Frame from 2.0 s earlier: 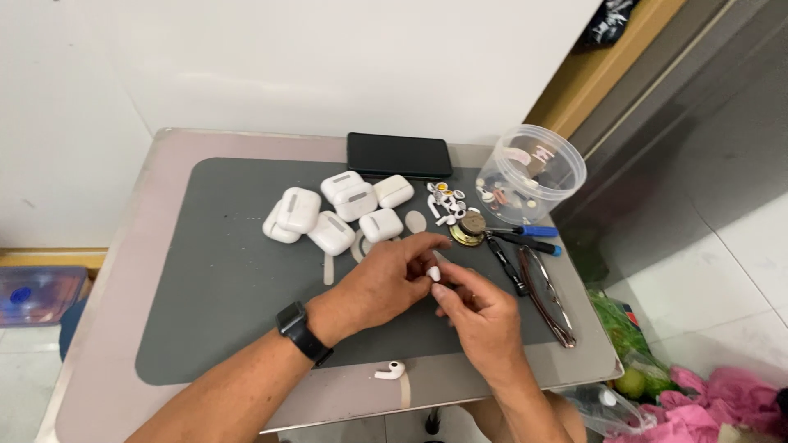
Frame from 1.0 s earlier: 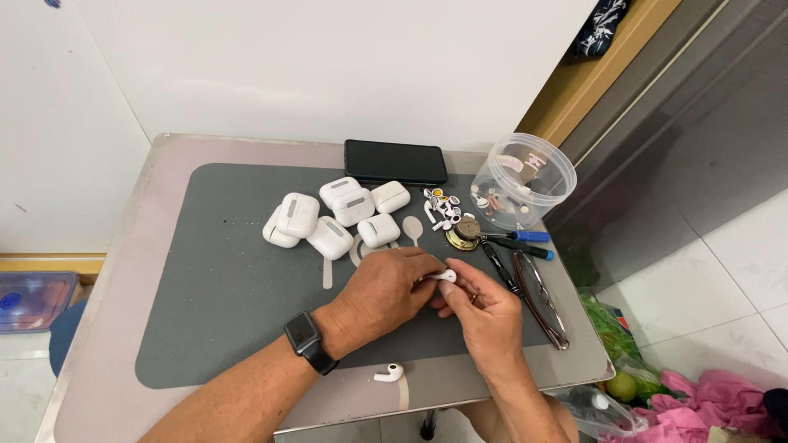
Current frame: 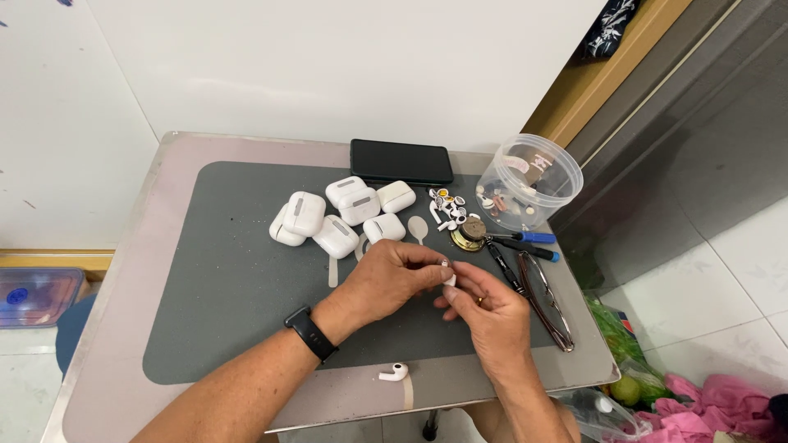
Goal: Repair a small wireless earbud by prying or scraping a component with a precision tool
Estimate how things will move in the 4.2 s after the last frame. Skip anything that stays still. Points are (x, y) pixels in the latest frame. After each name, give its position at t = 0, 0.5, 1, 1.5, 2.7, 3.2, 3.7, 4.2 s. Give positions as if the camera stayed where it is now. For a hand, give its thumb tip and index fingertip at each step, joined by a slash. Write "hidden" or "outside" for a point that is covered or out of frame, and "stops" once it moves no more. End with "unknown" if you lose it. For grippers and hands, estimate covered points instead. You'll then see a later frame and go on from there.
left hand: (449, 269)/(452, 277) (451, 272)/(457, 277) (454, 276)/(431, 297) (455, 279)/(436, 298) (448, 273)/(451, 281) (443, 269)/(443, 287) (444, 268)/(437, 291) (442, 264)/(432, 281)

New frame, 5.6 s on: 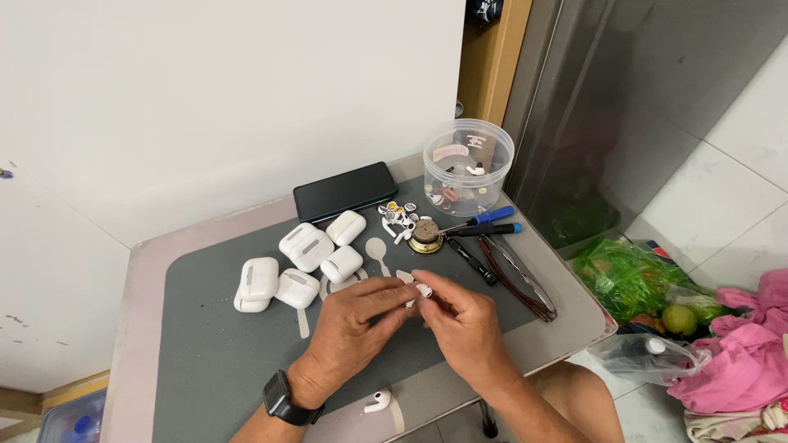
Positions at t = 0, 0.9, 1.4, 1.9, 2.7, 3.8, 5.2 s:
white wireless earbud: (421, 292) (409, 289) (400, 291) (374, 275) (384, 283) (377, 277) (386, 286)
black-handled metal pry blade: (406, 278) (406, 278) (406, 278) (406, 278) (423, 280) (423, 303) (409, 303)
left hand: (412, 307)/(419, 294) (397, 288)/(406, 288) (388, 283)/(397, 294) (379, 277)/(369, 301) (385, 286)/(382, 294) (380, 278)/(361, 300) (383, 279)/(369, 300)
right hand: (424, 301)/(414, 273) (412, 298)/(405, 278) (410, 305)/(404, 281) (448, 312)/(447, 283) (447, 297)/(424, 267) (426, 314)/(428, 290) (410, 312)/(407, 290)

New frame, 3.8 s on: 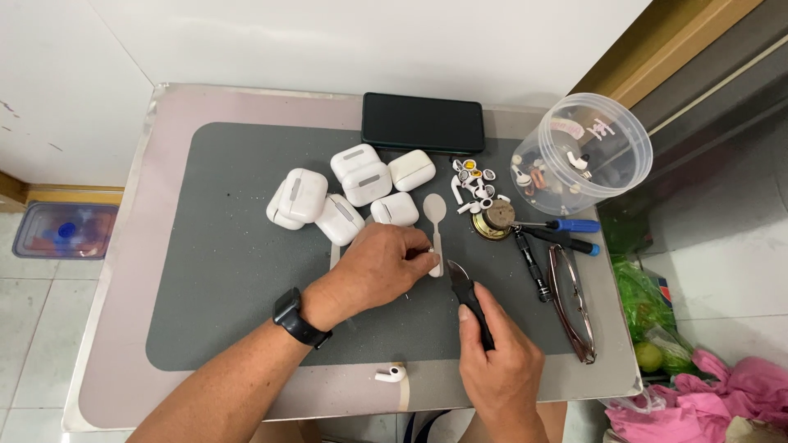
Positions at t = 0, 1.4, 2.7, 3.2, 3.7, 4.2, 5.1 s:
white wireless earbud: (432, 252) (438, 266) (445, 279) (434, 279) stops
black-handled metal pry blade: (469, 300) (451, 289) (471, 264) stops
left hand: (434, 254)/(406, 271) (437, 257)/(414, 272) (437, 262)/(440, 276) (430, 261)/(432, 275) (426, 259)/(425, 274) (425, 259)/(435, 263) (424, 257)/(439, 256)
right hand: (467, 311)/(479, 288) (452, 303)/(460, 282) (445, 298)/(472, 273) (438, 287)/(440, 265) (452, 283)/(445, 262) (450, 285)/(444, 264) (444, 288)/(447, 264)

